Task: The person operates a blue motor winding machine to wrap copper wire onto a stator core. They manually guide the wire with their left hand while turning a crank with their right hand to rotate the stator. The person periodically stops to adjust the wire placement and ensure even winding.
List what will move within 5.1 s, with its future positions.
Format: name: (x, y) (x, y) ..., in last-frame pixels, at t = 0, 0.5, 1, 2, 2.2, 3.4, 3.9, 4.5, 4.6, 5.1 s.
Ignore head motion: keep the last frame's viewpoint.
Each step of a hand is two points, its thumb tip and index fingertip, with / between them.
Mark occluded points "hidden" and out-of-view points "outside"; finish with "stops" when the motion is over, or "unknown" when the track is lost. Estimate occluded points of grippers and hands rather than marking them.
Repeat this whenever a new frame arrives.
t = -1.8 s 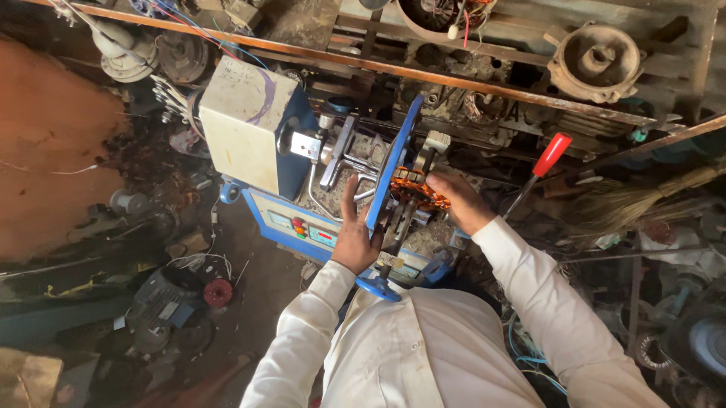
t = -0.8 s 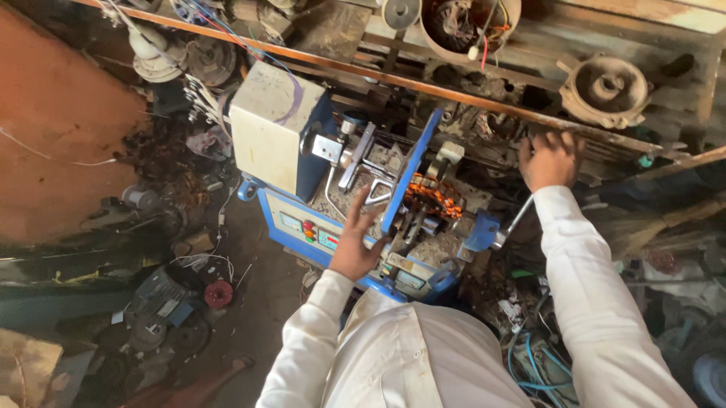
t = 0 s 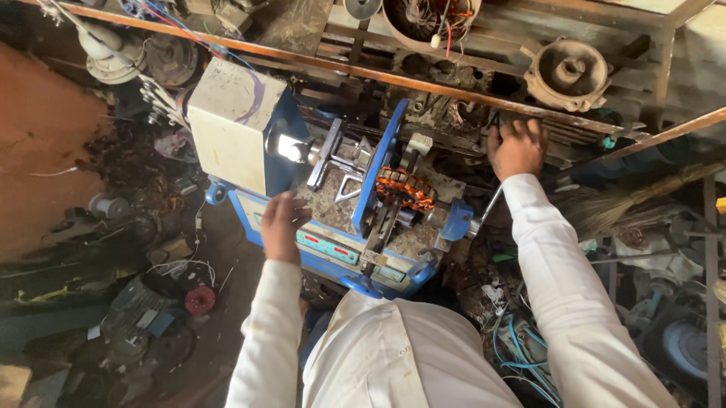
bent metal winding arm: (302, 210) (346, 109) (346, 109) (346, 109) (346, 109) hidden hidden hidden hidden hidden
left hand: (287, 199)/(293, 196) (296, 206)/(295, 201) (331, 249)/(302, 230) (331, 255)/(319, 238) (332, 265)/(333, 248) (378, 288)/(354, 242) (388, 269)/(351, 228) (386, 262)/(352, 234) stops

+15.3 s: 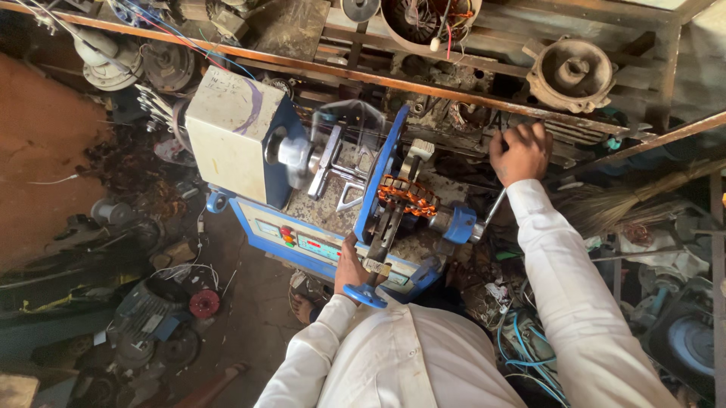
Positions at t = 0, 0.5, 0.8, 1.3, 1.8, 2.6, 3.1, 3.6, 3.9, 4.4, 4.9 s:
bent metal winding arm: hidden hidden hidden hidden hidden hidden hidden hidden hidden (307, 216) (342, 133)
left hand: (389, 273)/(352, 234) (388, 273)/(354, 233) (388, 272)/(352, 234) (387, 272)/(352, 235) (388, 274)/(352, 235) (385, 273)/(352, 235) (383, 271)/(354, 236) (381, 270)/(357, 236) (365, 272)/(357, 238) (327, 238)/(326, 222) (328, 233)/(330, 223)

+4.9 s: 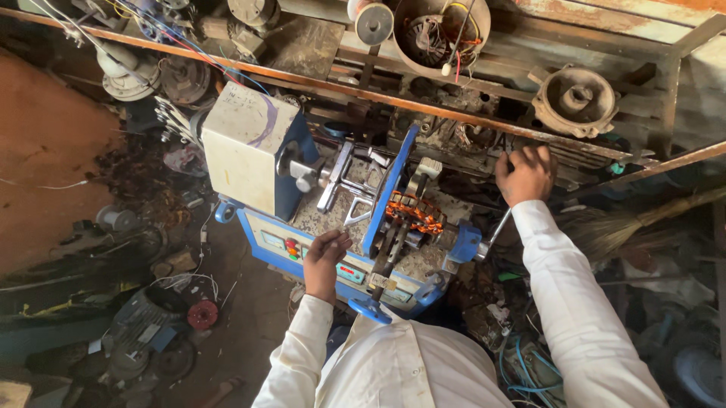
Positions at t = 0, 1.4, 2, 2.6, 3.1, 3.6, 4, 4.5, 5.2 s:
red-handled metal lever: (508, 212) (517, 210) (520, 203) stops
bent metal winding arm: (354, 147) (331, 155) (316, 221) (316, 221) (319, 233) (312, 229) stops
left hand: (335, 244)/(338, 234) (322, 204)/(314, 186) (379, 262)/(365, 224) (386, 263)/(362, 230) (301, 225)/(312, 220) (321, 285)/(316, 273) (339, 272)/(325, 255) (406, 264)/(411, 248) (396, 265)/(401, 256)
right hand: (504, 154)/(513, 164) (502, 160)/(511, 163) (399, 238)/(396, 218) (394, 256)/(390, 212) (390, 246)/(385, 223) (392, 251)/(385, 230) (430, 271)/(424, 262) (448, 270)/(443, 276) (433, 260)/(425, 254)

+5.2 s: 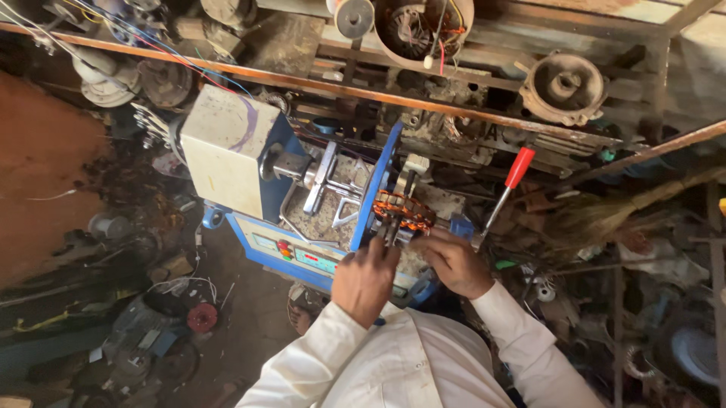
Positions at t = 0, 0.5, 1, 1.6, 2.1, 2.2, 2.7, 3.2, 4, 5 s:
red-handled metal lever: (508, 190) (508, 190) (508, 190) (508, 190) (508, 190) (508, 190) (508, 190) (519, 203) (491, 301) (473, 306)
copper-wound stator core: (404, 212) (404, 212) (404, 212) (404, 212) (404, 212) (404, 212) (404, 212) (404, 212) (404, 212) (425, 214)
left hand: (386, 260)/(391, 250) (386, 243)/(402, 260) (380, 266)/(389, 224) (388, 301)/(396, 237) (387, 265)/(395, 251) (385, 253)/(400, 259) (397, 315)/(393, 239) (420, 311)/(424, 276) (405, 342)/(406, 324) (415, 261)/(411, 247)
right hand: (424, 251)/(416, 246) (405, 257)/(401, 244) (392, 271)/(392, 267) (401, 241)/(401, 220) (411, 240)/(406, 237) (401, 246)/(393, 246) (502, 201)/(504, 193) (546, 146)/(532, 159) (456, 301)/(456, 286) (452, 228)/(455, 205)

